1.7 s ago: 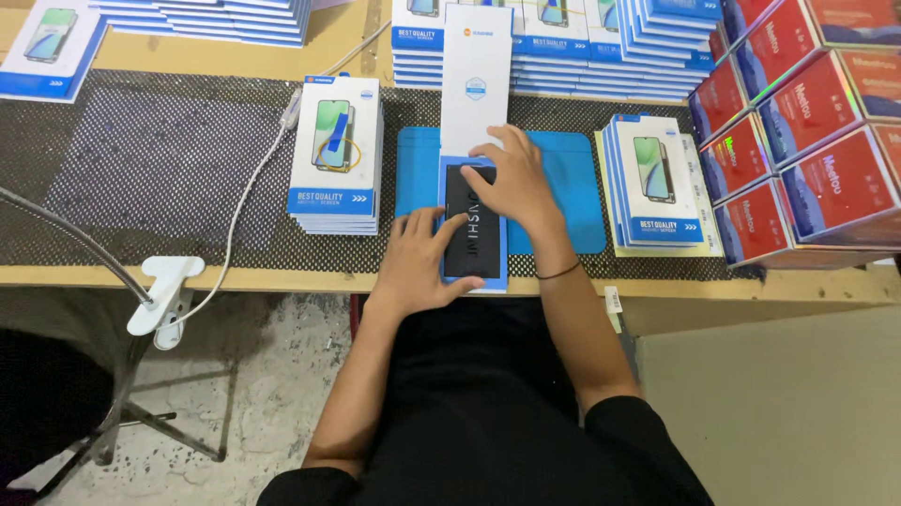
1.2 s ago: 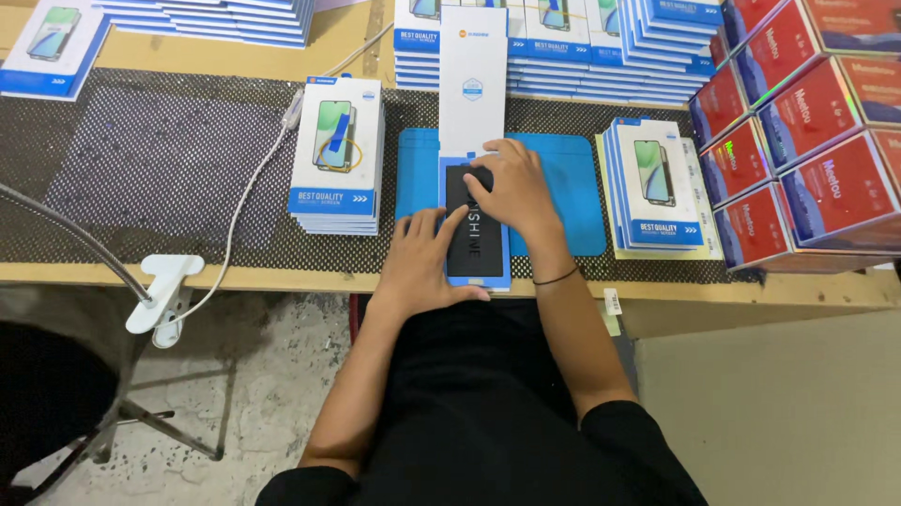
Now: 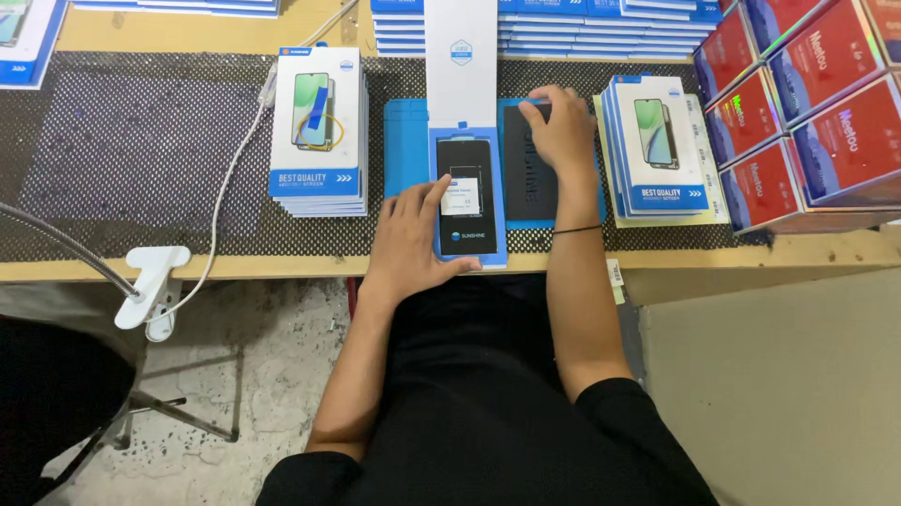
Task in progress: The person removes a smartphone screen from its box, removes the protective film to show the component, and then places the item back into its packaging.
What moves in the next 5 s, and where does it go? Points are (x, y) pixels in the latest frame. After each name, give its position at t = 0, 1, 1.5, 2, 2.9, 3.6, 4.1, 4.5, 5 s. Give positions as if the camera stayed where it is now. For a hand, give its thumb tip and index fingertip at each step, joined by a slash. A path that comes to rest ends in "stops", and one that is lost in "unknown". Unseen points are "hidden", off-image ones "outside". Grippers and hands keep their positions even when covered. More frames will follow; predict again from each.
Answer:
smartphone screen: (466, 197) (467, 196) (468, 189) (491, 125) (467, 190) (443, 171) (437, 170) stops
clear printed protective film: (466, 197) (467, 196) (468, 189) (491, 125) (466, 191) (531, 243) (513, 233) stops
small white card: (460, 197) (460, 197) (460, 193) (461, 212) hidden hidden (473, 213) stops
left hand: (482, 263)/(449, 177) (484, 275)/(448, 175) (483, 260)/(439, 175) (477, 256)/(465, 210) (479, 252)/(458, 233) (461, 244)/(419, 202) (454, 244)/(412, 200) stops
right hand: (524, 103)/(529, 99) (457, 144)/(464, 145) (466, 131)/(464, 115) (521, 72)/(523, 55) (475, 144)/(474, 143) (594, 241)/(598, 228) (574, 217)/(571, 207) stops

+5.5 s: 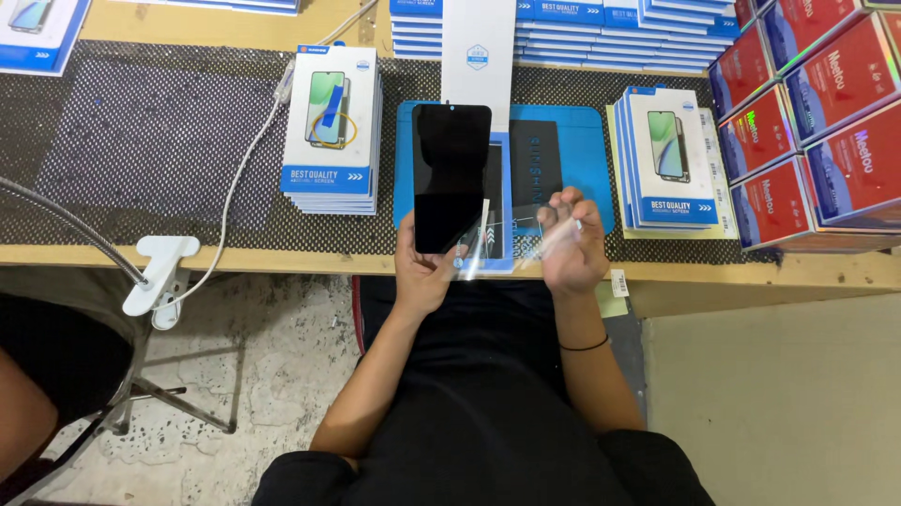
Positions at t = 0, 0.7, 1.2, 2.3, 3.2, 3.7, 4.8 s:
clear printed protective film: (518, 243) (519, 243) (518, 243) (476, 260) (406, 287) (428, 281) (465, 180)
left hand: (458, 250)/(423, 208) (459, 250)/(426, 210) (460, 248)/(426, 207) (442, 240)/(416, 202) (440, 233)/(423, 193) (413, 231)/(467, 206) (452, 238)/(442, 197)
right hand: (577, 227)/(577, 219) (576, 226)/(576, 220) (575, 229)/(575, 220) (514, 275)/(528, 249) (370, 350)/(358, 341) (421, 345)/(421, 333) (482, 112)/(480, 114)

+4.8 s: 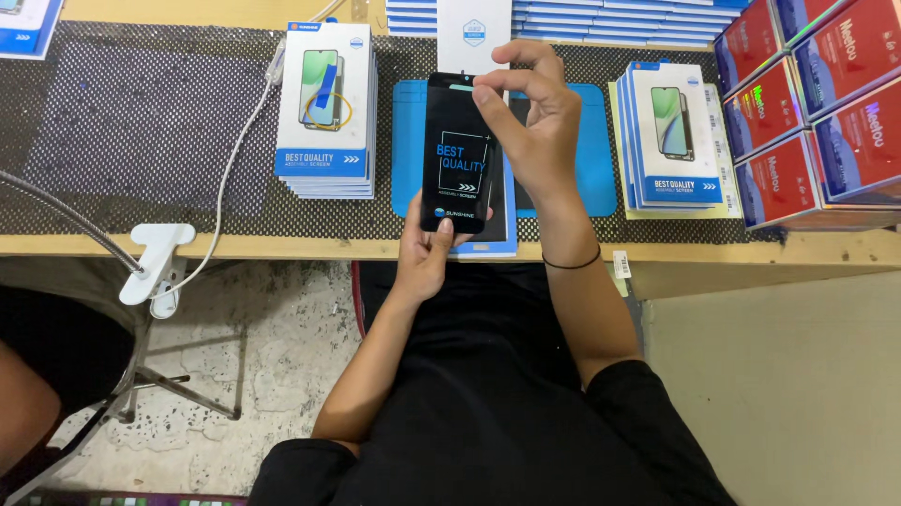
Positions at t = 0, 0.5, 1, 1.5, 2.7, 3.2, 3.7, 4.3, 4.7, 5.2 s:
smartphone screen: (460, 155) (459, 155) (456, 152) (458, 154) (466, 158) (476, 170) (462, 180) (449, 195) stops
clear printed protective film: (462, 159) (461, 158) (456, 152) (458, 154) (466, 158) (476, 170) hidden hidden hidden hidden
left hand: (450, 220)/(439, 178) (448, 220)/(439, 178) (438, 218)/(429, 180) (435, 219)/(435, 182) (445, 224)/(440, 185) (444, 221)/(438, 177) (386, 222)/(467, 220) (470, 211)/(454, 192) (446, 201)/(458, 198) (460, 210)/(443, 177)
right hand: (479, 86)/(476, 88) (494, 76)/(490, 68) (495, 212)/(492, 210) (456, 221)/(452, 218) (496, 185)/(493, 170) (474, 234)/(476, 196) (451, 242)/(463, 203) (463, 240)/(488, 178) (466, 233)/(496, 176) (457, 235)/(459, 221)

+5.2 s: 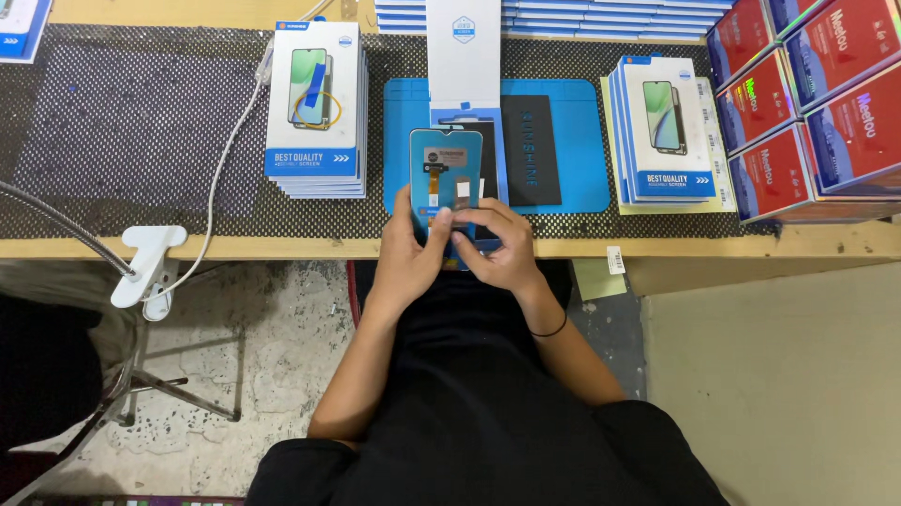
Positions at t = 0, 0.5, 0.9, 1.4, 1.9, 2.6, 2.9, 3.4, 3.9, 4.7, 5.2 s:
smartphone screen: (446, 194) (448, 192) (448, 191) (448, 191) (447, 190) (464, 197) (465, 196) (466, 189) (481, 180) (473, 140) (475, 137)
left hand: (452, 210)/(434, 177) (448, 206)/(417, 164) (437, 209)/(408, 161) (445, 207)/(438, 211) (427, 206)/(420, 214) (441, 214)/(439, 221) (430, 214)/(430, 216) (449, 228)/(432, 188) (480, 263)/(466, 199) (470, 236)/(475, 220) (466, 232)/(473, 233)
right hand: (450, 235)/(452, 220) (450, 233)/(468, 200) (447, 228)/(446, 204) (449, 227)/(445, 202) (450, 224)/(446, 200) (460, 207)/(468, 200) (464, 205)/(471, 200) (484, 206)/(471, 195) (500, 201)/(517, 169) (498, 187)/(491, 158) (491, 184)/(489, 153)

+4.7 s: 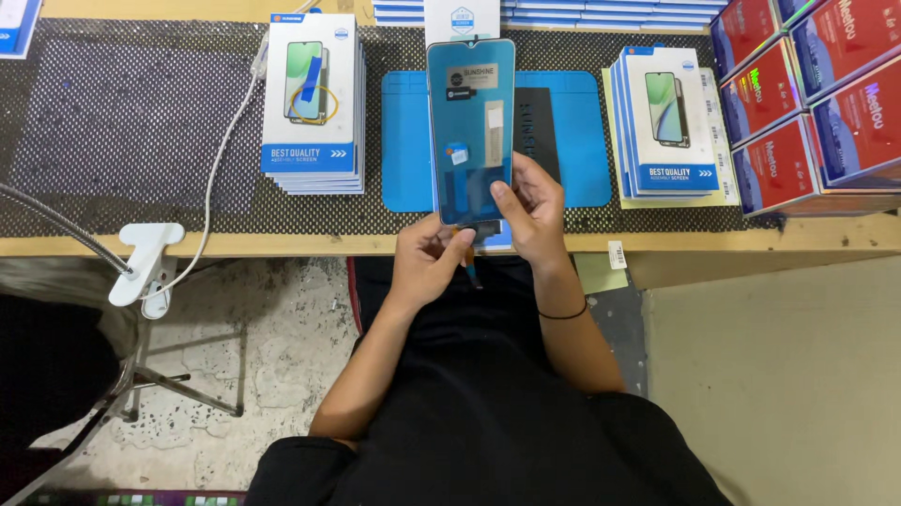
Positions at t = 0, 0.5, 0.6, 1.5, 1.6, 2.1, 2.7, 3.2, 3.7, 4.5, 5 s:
left hand: (470, 232)/(475, 216) (465, 229)/(473, 229) (462, 226)/(472, 232) (463, 224)/(457, 224) (467, 221)/(461, 221) (463, 224)/(461, 224) (456, 239)/(454, 211) (464, 291)/(456, 270) (471, 308)/(469, 301) (501, 288)/(493, 273) (499, 274)/(492, 252)
right hand: (498, 183)/(491, 153) (491, 180)/(488, 148) (490, 180)/(487, 149) (475, 183)/(476, 150) (474, 184)/(475, 151) (476, 182)/(477, 149) (494, 173)/(495, 140) (495, 163)/(496, 133) (488, 166)/(487, 135) stops

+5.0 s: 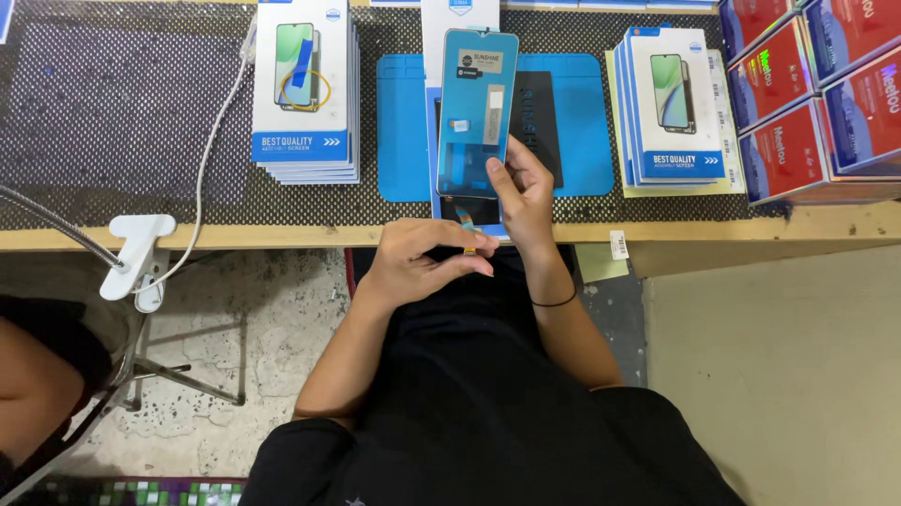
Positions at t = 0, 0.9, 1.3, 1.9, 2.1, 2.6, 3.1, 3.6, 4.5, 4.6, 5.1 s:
smartphone screen: (476, 115) (444, 189) (443, 200) (456, 169) (458, 152) (422, 165) (428, 164) (444, 163) (458, 173) (459, 175) (457, 181)
left hand: (498, 267)/(491, 244) (466, 233)/(461, 230) (470, 236)/(460, 236) (475, 248)/(466, 225) (433, 235)/(413, 160) (435, 184)/(404, 146) (406, 171)/(406, 134) (418, 166)/(422, 127) (426, 181)/(440, 140) (424, 186)/(438, 142) (422, 190)/(438, 154)
right hand: (490, 155)/(488, 123) (483, 193)/(465, 188) (482, 202)/(462, 210) (491, 192)/(474, 174) (483, 189)/(469, 167) (449, 207)/(441, 176) (459, 204)/(451, 188) (448, 257)/(446, 184) (449, 230)/(442, 186) stops

